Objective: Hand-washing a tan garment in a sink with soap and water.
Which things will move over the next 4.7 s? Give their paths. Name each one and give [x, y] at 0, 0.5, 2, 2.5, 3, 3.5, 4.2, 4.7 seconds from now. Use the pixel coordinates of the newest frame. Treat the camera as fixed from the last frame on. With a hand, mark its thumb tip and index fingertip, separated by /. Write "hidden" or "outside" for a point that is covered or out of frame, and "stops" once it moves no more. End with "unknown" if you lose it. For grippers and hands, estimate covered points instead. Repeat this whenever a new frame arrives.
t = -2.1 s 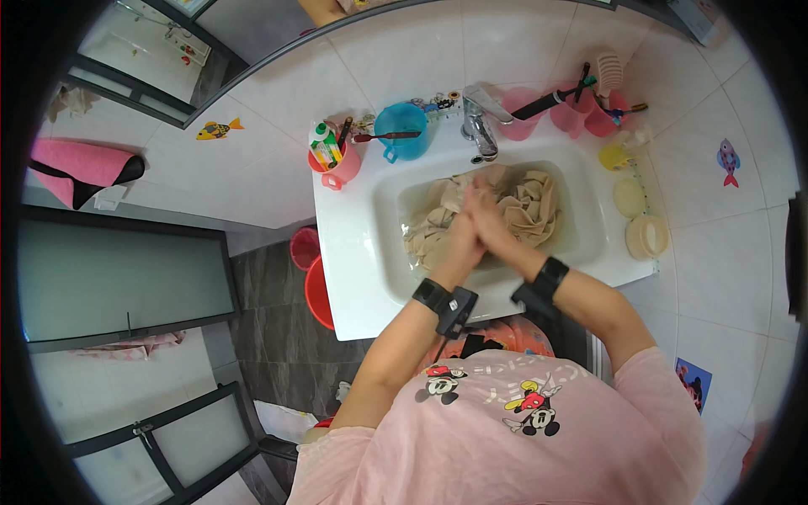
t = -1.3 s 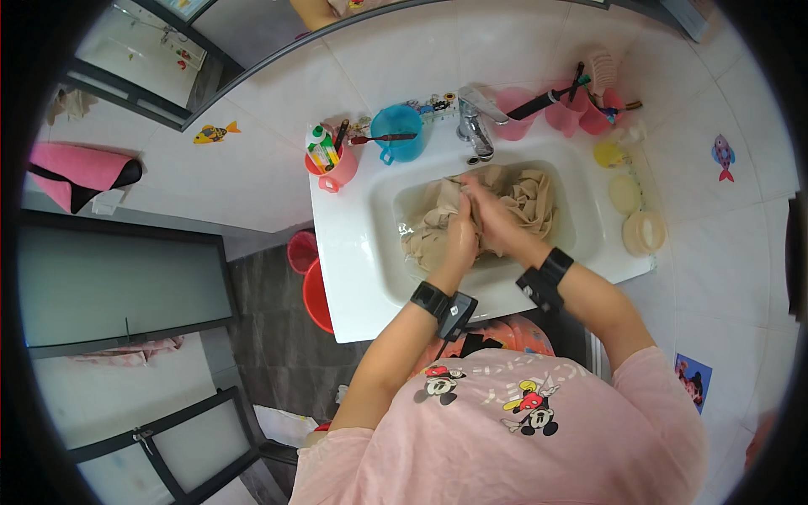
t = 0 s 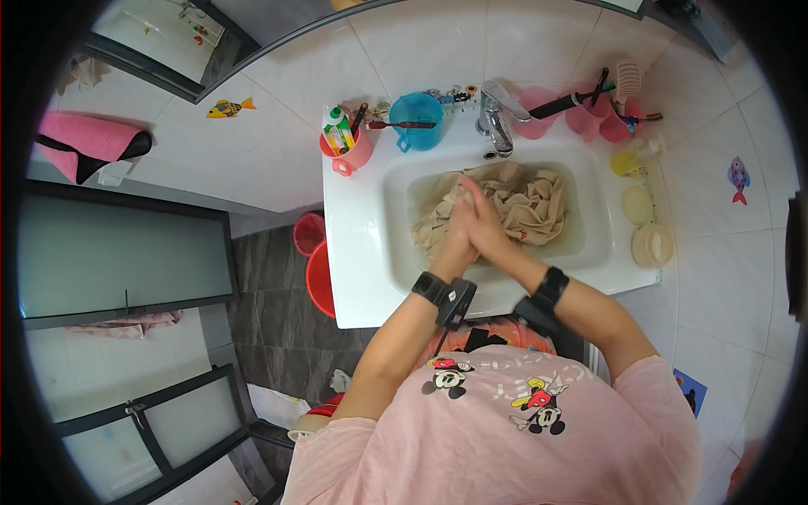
tan garment: [499, 208] [491, 209] [469, 226] [430, 244] [436, 210] [435, 223] [440, 262] [471, 217]
left hand: [472, 196]/[485, 193] [471, 193]/[491, 188] [411, 234]/[429, 219] [373, 254]/[388, 243] [262, 336]/[264, 323] [255, 317]/[259, 307] [400, 239]/[416, 212] [466, 216]/[491, 217]
right hand: [468, 196]/[470, 177] [487, 174]/[482, 170] [420, 230]/[419, 214] [404, 225]/[402, 209] [427, 218]/[435, 199] [416, 232]/[422, 220] [419, 211]/[421, 202] [467, 211]/[479, 204]

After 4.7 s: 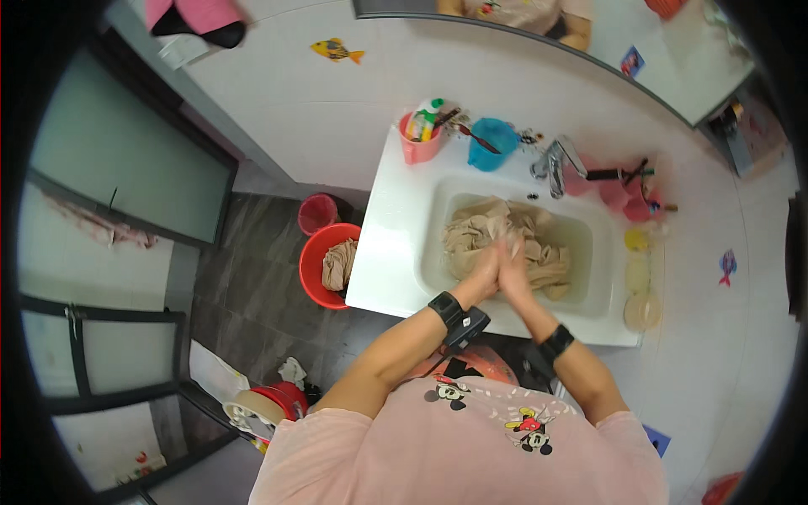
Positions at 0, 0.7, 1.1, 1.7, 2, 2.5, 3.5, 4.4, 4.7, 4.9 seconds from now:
tan garment: [505, 240] [520, 244] [518, 239] [520, 240] [511, 248] [492, 245] [525, 241] stops
left hand: [503, 238]/[519, 247] [491, 226]/[507, 232] [502, 229]/[521, 231] [523, 230]/[533, 234] [519, 247]/[511, 226] [510, 273]/[505, 265] [509, 232]/[519, 234] [526, 220]/[539, 225] [525, 232]/[537, 235] [531, 232]/[542, 237]
right hand: [507, 232]/[514, 232] [500, 215]/[502, 209] [521, 211]/[519, 206] [532, 231]/[527, 221] [558, 238]/[561, 236] [522, 261]/[525, 252] [514, 233]/[513, 225] [554, 222]/[541, 214] [526, 227]/[528, 218] [535, 226]/[533, 219]

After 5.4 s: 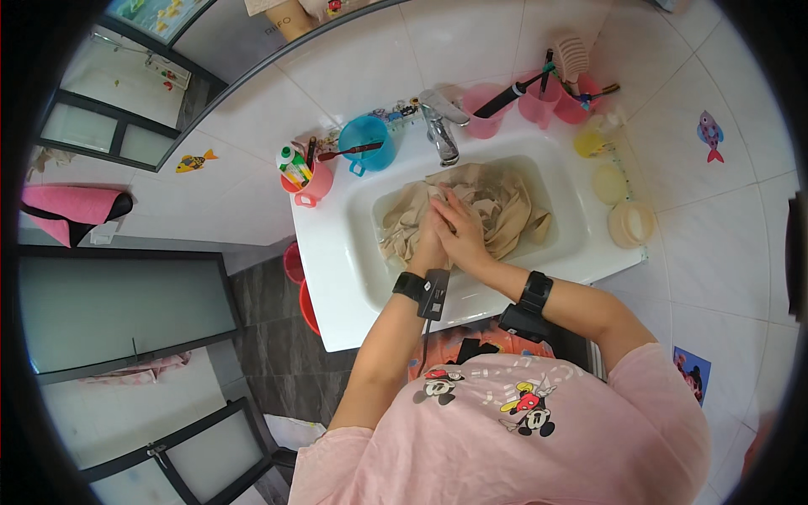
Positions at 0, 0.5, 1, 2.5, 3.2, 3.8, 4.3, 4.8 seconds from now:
left hand: [444, 202]/[460, 193] [451, 198]/[469, 194] [463, 215]/[478, 208] [431, 196]/[449, 189] [473, 193]/[490, 182] [444, 197]/[455, 186] [455, 197]/[467, 187] [469, 197]/[485, 187]
right hand: [447, 206]/[447, 189] [463, 192]/[461, 187] [463, 187]/[464, 190] [493, 184]/[480, 186] [479, 171]/[476, 167] [458, 211]/[450, 200] [456, 198]/[456, 185] [474, 174]/[470, 169]

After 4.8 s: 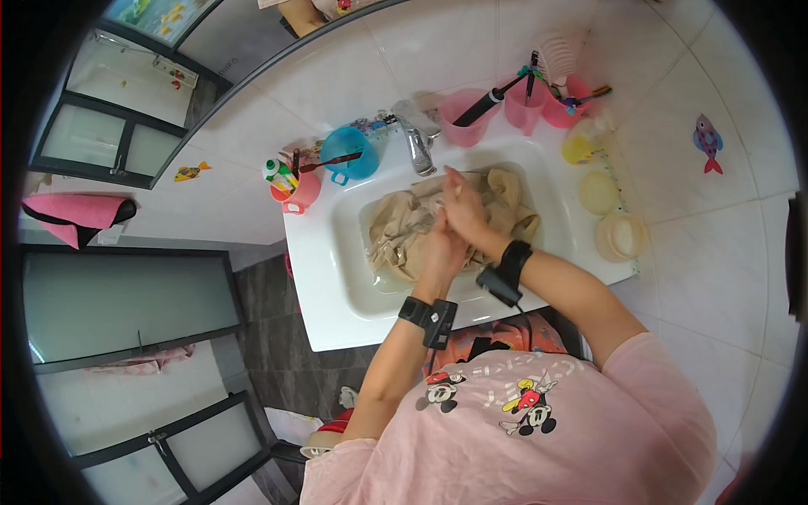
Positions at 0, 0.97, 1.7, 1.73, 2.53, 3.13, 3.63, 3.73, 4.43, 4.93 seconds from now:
left hand: [442, 208]/[461, 197] [425, 205]/[438, 191] [440, 209]/[455, 193] [434, 211]/[447, 193] [470, 226]/[463, 227] [484, 254]/[467, 225] [482, 256]/[460, 228] [481, 259]/[457, 229] [490, 250]/[477, 223] [441, 218]/[455, 210]
right hand: [445, 185]/[445, 179] [439, 193]/[438, 182] [449, 199]/[446, 183] [441, 214]/[437, 194] [456, 192]/[451, 206] [481, 229]/[482, 209] [494, 215]/[494, 198] [492, 225]/[488, 206] [510, 202]/[491, 181] [519, 241]/[502, 201]

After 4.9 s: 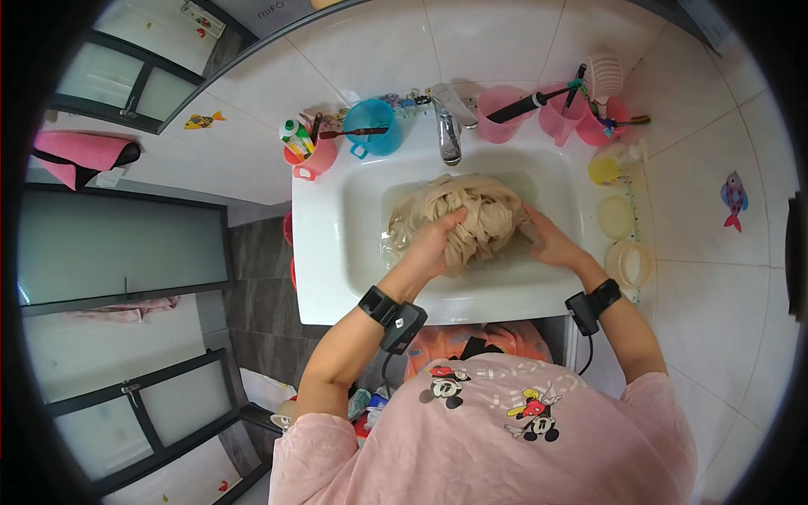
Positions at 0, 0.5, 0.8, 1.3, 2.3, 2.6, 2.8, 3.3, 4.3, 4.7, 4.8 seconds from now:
tan garment: [467, 220] [428, 203] [442, 216] [443, 227] [451, 225] [445, 222] [443, 216] [445, 216] [443, 222] [454, 227] [450, 227]
left hand: [462, 211]/[476, 205] [358, 174]/[400, 145] [370, 192]/[399, 173] [421, 250]/[395, 214] [417, 271]/[420, 247] [398, 228]/[399, 227] [387, 211]/[384, 213] [431, 248]/[430, 232] [424, 229]/[413, 205] [461, 217]/[451, 200] [457, 216]/[449, 208]
right hand: [530, 247]/[522, 204] [482, 258]/[479, 228] [508, 219]/[492, 214] [492, 234]/[498, 193] [503, 254]/[498, 227] [508, 212]/[509, 203] [492, 186]/[495, 179] [491, 196]/[494, 192] [480, 226]/[481, 219] [503, 225]/[507, 218] [512, 202]/[521, 200]

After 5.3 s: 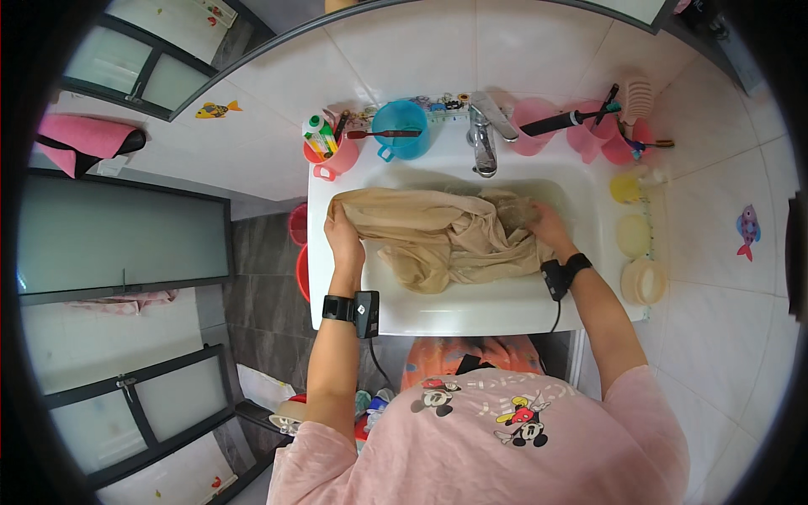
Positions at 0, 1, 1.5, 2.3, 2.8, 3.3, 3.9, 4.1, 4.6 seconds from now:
tan garment: [448, 236] [490, 248] [495, 243] [484, 241] [497, 243] [470, 236] [459, 227] [451, 223] [465, 229]
left hand: [334, 202]/[345, 196] [481, 242]/[487, 226] [459, 241]/[465, 223] [438, 210]/[435, 196] [449, 213]/[444, 212] [462, 215]/[467, 241] [400, 165]/[421, 172] [482, 192]/[492, 201] [525, 211]/[543, 217]
right hand: [529, 220]/[534, 213] [590, 245]/[601, 250] [620, 221]/[626, 226] [600, 235]/[612, 246] [609, 242]/[620, 254] [563, 219]/[572, 225] [639, 282]/[653, 271] [633, 282]/[642, 273] [627, 285]/[632, 274]

